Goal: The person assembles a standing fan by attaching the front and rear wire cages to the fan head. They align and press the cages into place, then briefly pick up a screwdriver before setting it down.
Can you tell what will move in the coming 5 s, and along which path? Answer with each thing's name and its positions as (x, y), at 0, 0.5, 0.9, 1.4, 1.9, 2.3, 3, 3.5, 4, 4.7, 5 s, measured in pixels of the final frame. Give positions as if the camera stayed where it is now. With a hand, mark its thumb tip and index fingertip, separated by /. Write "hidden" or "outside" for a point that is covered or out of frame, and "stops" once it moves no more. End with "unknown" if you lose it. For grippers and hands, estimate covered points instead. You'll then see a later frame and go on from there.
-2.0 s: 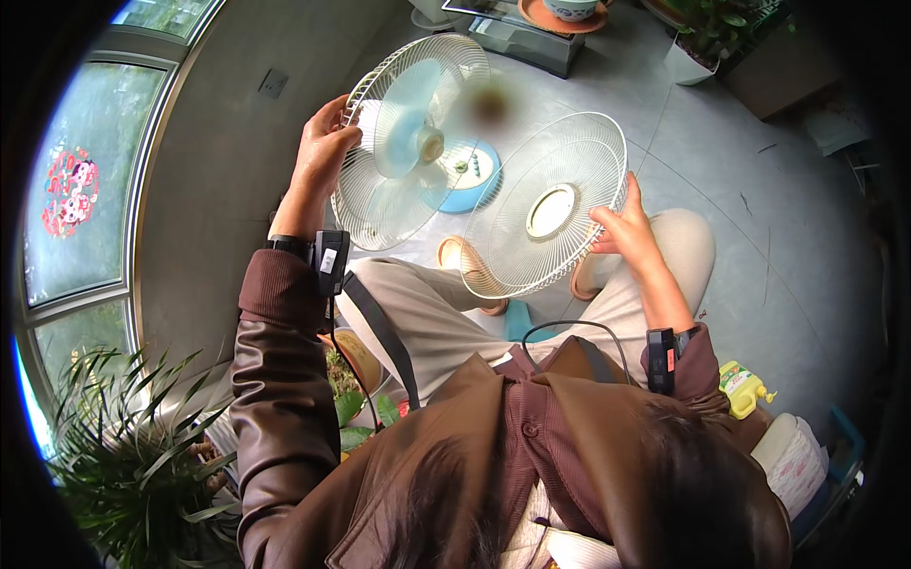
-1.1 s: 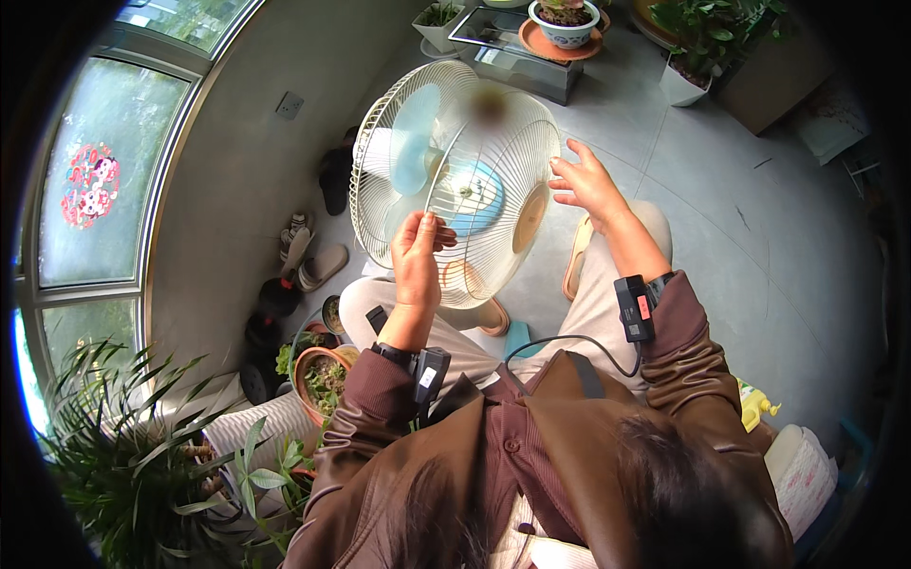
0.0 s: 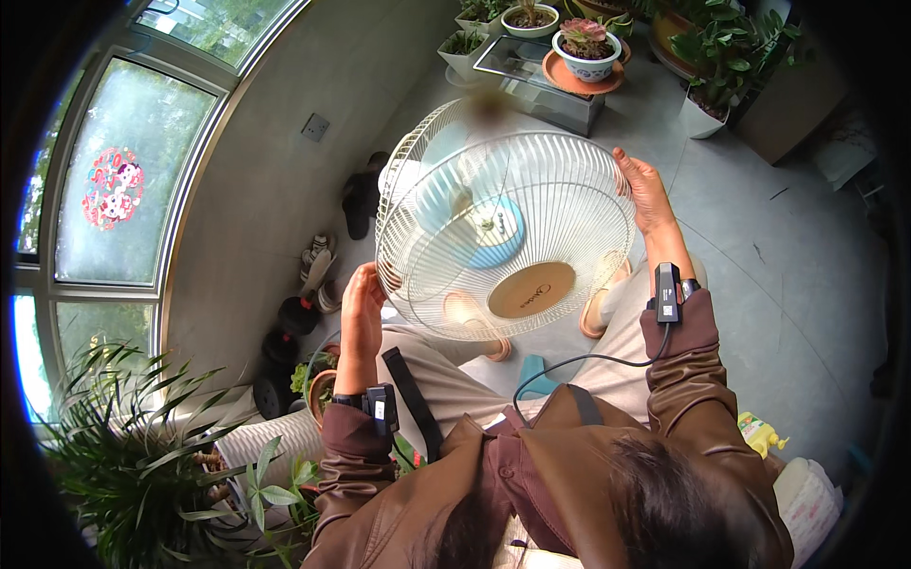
white wire front fan grille with gold badge: (512, 245) (517, 248) (458, 202) (455, 215) (463, 219) (473, 214) (489, 200) (473, 210) (442, 208) (444, 208) (449, 215)
left hand: (362, 270)/(386, 262) (403, 258)/(408, 271) (326, 283)/(335, 277) (334, 288)/(343, 289) (341, 282)/(348, 282) (347, 276)/(359, 281) (357, 283)/(390, 272) (427, 299)/(461, 289) (435, 300)/(454, 288) stops
right hand: (616, 148)/(619, 176) (587, 149)/(588, 167) (601, 153)/(583, 157) (592, 154)/(573, 144) (595, 149)/(576, 142) (597, 145)/(583, 146) (628, 108)/(612, 113) (480, 86)/(482, 84) (442, 110)/(434, 99) (475, 99)/(483, 71) (485, 104)/(480, 100)

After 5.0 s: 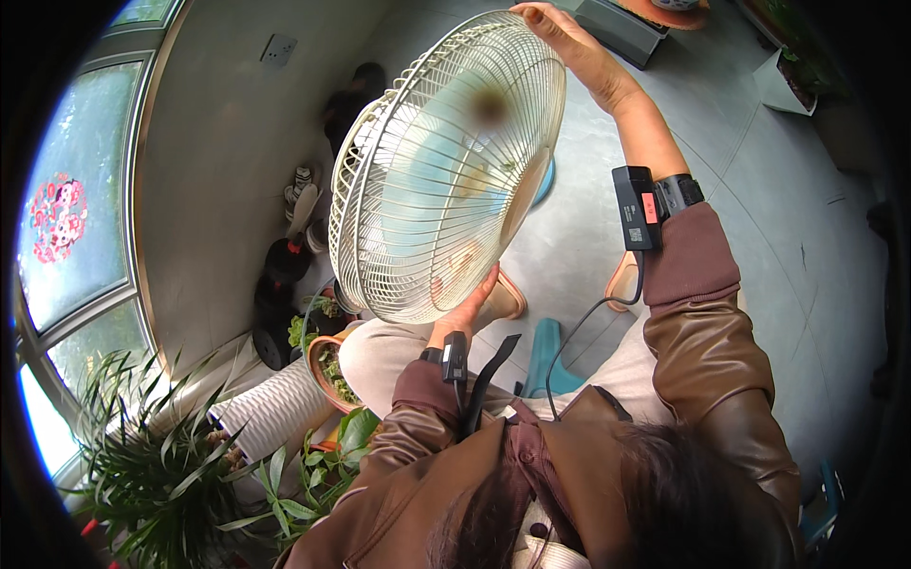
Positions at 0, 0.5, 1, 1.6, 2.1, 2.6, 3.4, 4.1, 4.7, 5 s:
white wire front fan grille with gold badge: (458, 174) (460, 175) (463, 172) (537, 135) (531, 139) (510, 169) (495, 170) (503, 169) stops
standing fan with blue blades and rear cage: (453, 171) (457, 169) (463, 164) (533, 146) (524, 154) (500, 190) (488, 199) (495, 195) (496, 206) (494, 206)
left hand: (435, 267)/(461, 247) (387, 264)/(420, 237) (386, 239)/(422, 217) (399, 159)/(440, 162) (364, 176)/(411, 161) (347, 191)/(395, 173) (349, 194)/(388, 178) (354, 187)/(395, 174) (355, 188)/(392, 177) (350, 194)/(390, 179)
right hand: (524, 26)/(511, 14) (555, 48)/(541, 43) (597, 41)/(581, 57) (730, 102)/(707, 100) (720, 108)/(692, 104) (700, 148)/(675, 147) (675, 160)/(657, 140) (681, 157)/(667, 142) (681, 147)/(676, 144) (679, 146)/(679, 147)

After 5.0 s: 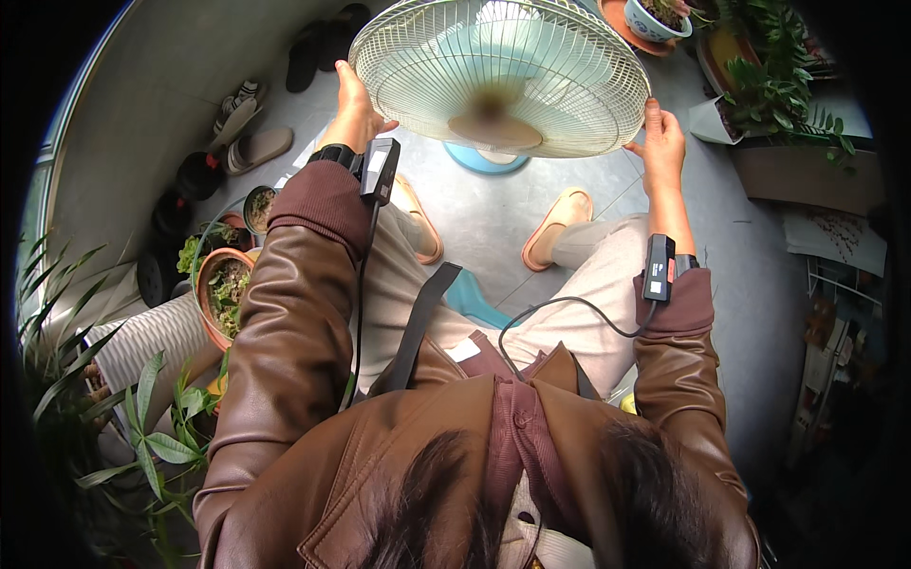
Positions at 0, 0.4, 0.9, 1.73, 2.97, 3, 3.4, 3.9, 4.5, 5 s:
left hand: (337, 63)/(368, 75) (341, 56)/(373, 70) (353, 59)/(366, 66) (364, 51)/(368, 55) (362, 45)/(370, 48) (362, 44)/(370, 48) (359, 47)/(367, 47) (361, 57)/(366, 58) (357, 51)/(362, 49) (359, 49)/(365, 49)
right hand: (649, 98)/(641, 110) (653, 99)/(640, 109) (652, 104)/(638, 111) (656, 105)/(646, 107) (649, 118)/(651, 110) (648, 119)/(651, 110) (647, 120)/(648, 110) (646, 127)/(645, 118) stops

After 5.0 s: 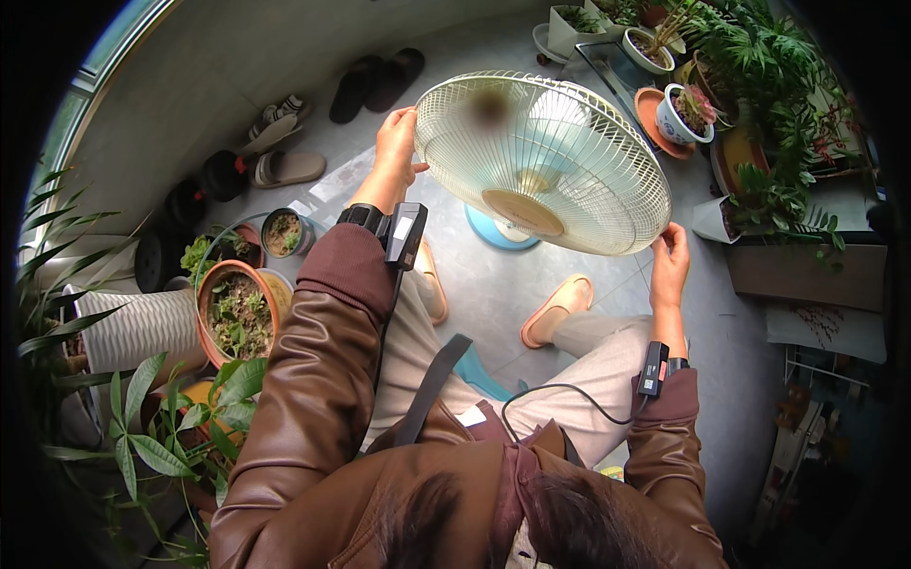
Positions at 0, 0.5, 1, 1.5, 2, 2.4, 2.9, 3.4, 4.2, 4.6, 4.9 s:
white wire front fan grille with gold badge: (538, 169) (537, 168) (537, 167) (537, 166) (536, 171) (544, 192) (541, 207) (542, 213) (497, 226) (513, 222) (545, 220)
standing fan with blue blades and rear cage: (538, 174) (536, 173) (535, 174) (537, 174) (535, 177) (544, 199) (545, 214) stops
left hand: (417, 110)/(421, 110) (418, 105)/(422, 105) (417, 108)/(421, 105) (419, 104)/(421, 108) (414, 119)/(414, 114) (413, 139)/(417, 139) (407, 150)/(414, 150) (430, 180)/(423, 143) (420, 155)/(430, 121) (419, 139)/(430, 124) (440, 148)/(445, 140)
right hand: (655, 235)/(658, 227) (654, 234)/(656, 226) (652, 231)/(654, 222) (650, 228)/(651, 221) (652, 233)/(653, 225) (660, 252)/(662, 245) (658, 269)/(659, 262) (664, 267)/(667, 261) (604, 295)/(606, 280) (620, 278)/(616, 268) (680, 257)/(679, 244)

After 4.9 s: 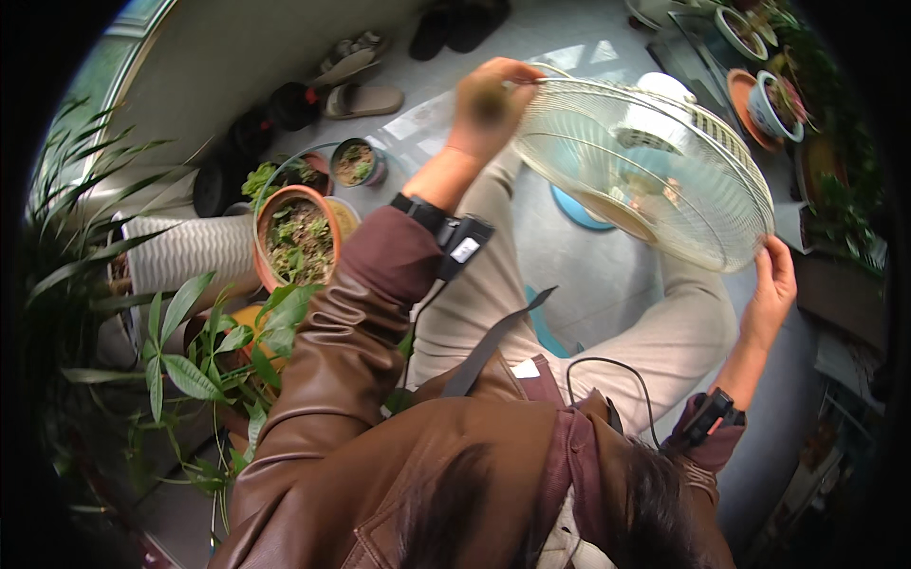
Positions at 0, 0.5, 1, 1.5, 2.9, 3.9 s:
white wire front fan grille with gold badge: (636, 179) (634, 194) (630, 193) (623, 193) (615, 227) (620, 257)
light blue plastic retaining ring: (335, 209) (335, 209) (343, 218) (343, 143) (453, 113) (441, 153)
left hand: (533, 86)/(539, 79) (338, 190)/(335, 179) (280, 261)/(273, 263) (264, 193)/(262, 179) (418, 87)/(428, 65) (369, 118)/(373, 97)
right hand: (762, 251)/(763, 236) (762, 270)/(765, 256) (753, 266)/(754, 252) (747, 256)/(750, 240) (711, 256)/(712, 245) (692, 271)/(689, 264)

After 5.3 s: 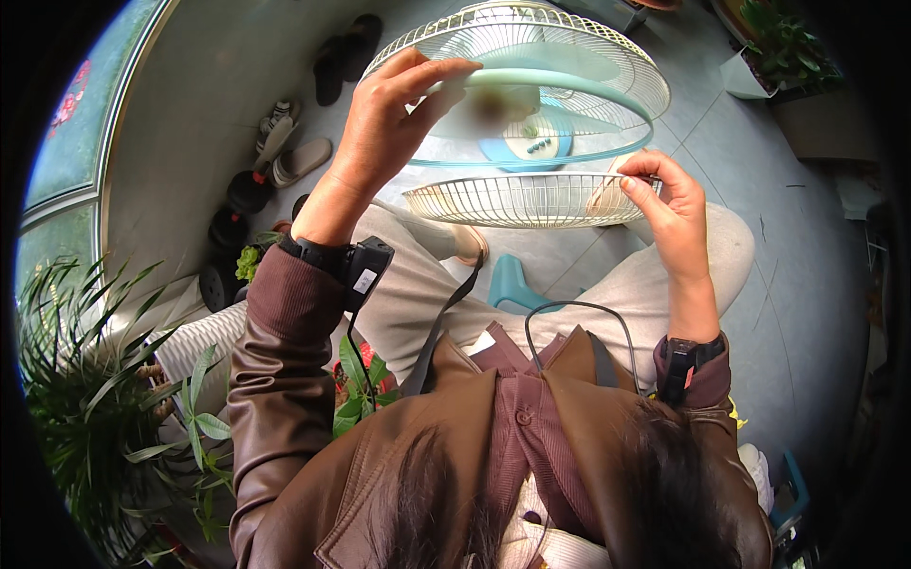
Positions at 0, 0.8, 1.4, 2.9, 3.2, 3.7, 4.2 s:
white wire front fan grille with gold badge: (527, 199) (526, 132) (528, 117) (513, 108) (509, 107) stops
light blue plastic retaining ring: (515, 118) (537, 80) (530, 80) (519, 85) (515, 83) (508, 86) (500, 88)
left hand: (455, 93)/(477, 70) (432, 30)/outside (431, 49)/(431, 28) (382, 94)/(374, 71) (365, 91)/(370, 92) (351, 98)/(378, 95) (355, 92)/(370, 92)
right hand: (626, 182)/(624, 175) (621, 106)/(618, 91) (627, 90)/(626, 81) (666, 86)/(668, 74) (668, 91)/(668, 79) (665, 101)/(667, 88) (660, 105)/(664, 83)

